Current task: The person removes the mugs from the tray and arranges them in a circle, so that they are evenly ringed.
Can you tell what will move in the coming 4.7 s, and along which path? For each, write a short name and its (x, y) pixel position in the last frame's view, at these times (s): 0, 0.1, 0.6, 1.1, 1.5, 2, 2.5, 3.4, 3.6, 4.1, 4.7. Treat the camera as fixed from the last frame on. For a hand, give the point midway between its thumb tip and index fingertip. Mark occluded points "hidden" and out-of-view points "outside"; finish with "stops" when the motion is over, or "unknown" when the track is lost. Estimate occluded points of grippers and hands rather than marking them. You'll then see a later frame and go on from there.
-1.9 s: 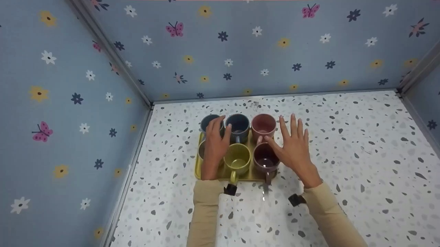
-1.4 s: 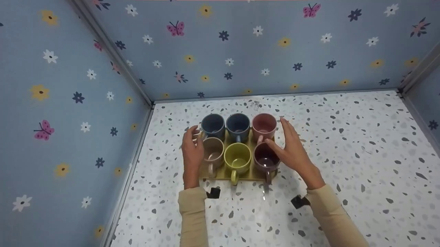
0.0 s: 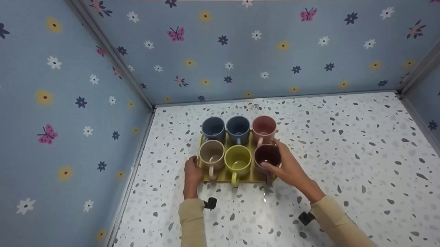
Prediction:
dark purple mug: (267, 160) (267, 160) (267, 160) (268, 160) (269, 160) (272, 155) (281, 149) (307, 139) (312, 137) (323, 133) (327, 131)
right hand: (263, 148) (262, 149) (262, 152) (263, 152) (264, 152) (269, 148) (279, 141) (305, 131) (311, 129) (321, 125) (326, 122)

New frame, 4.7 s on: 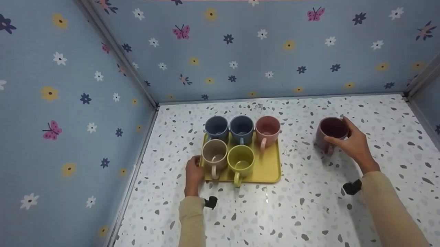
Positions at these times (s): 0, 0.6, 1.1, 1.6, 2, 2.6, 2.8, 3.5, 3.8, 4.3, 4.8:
right hand: (331, 124) (337, 122) (337, 121) (337, 121) (337, 121) (337, 117) (330, 112) (299, 109) (288, 111) (275, 118) (267, 122)

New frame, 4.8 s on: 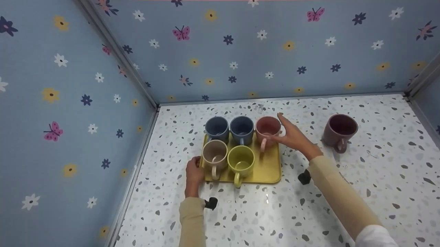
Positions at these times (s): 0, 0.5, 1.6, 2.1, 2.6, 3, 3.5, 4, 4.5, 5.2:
pink mug: (268, 130) (268, 130) (267, 135) (278, 137) (291, 139) (299, 141) (306, 143) (313, 144) (320, 147) (328, 151)
right hand: (267, 122) (265, 123) (264, 128) (275, 130) (289, 133) (296, 135) (304, 136) (310, 136) (318, 139) (324, 143)

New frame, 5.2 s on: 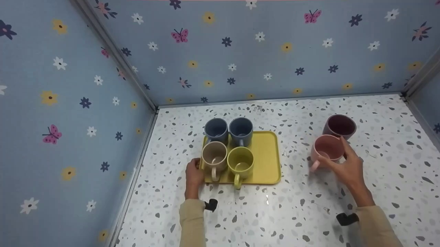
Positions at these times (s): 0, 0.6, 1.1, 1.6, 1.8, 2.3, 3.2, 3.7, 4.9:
pink mug: (327, 151) (332, 151) (338, 152) (343, 153) (344, 153) (348, 155) (352, 155) stops
right hand: (323, 143) (328, 144) (334, 144) (339, 146) (341, 146) (345, 147) (351, 148) (353, 146) (358, 142)

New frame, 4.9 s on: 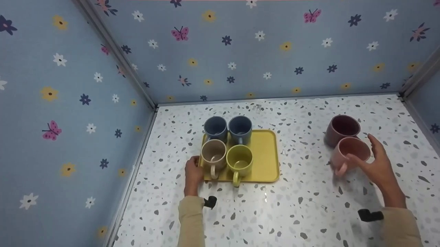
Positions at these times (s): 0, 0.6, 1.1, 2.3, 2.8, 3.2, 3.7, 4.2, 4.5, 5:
right hand: (356, 141) (346, 136) (334, 134) (304, 134) (288, 139) (277, 143) (265, 147) (255, 151) (250, 153) (243, 154)

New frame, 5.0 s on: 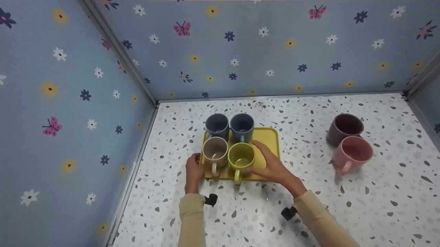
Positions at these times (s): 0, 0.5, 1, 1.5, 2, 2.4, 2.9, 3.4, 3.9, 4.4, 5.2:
yellow-green mug: (241, 158) (241, 158) (241, 158) (243, 159) (248, 161) (257, 156) (272, 153) (284, 151) (296, 152) (307, 153) (315, 156)
right hand: (245, 152) (240, 152) (236, 153) (238, 154) (244, 156) (254, 150) (268, 146) (281, 145) (293, 145) (304, 147) (310, 149)

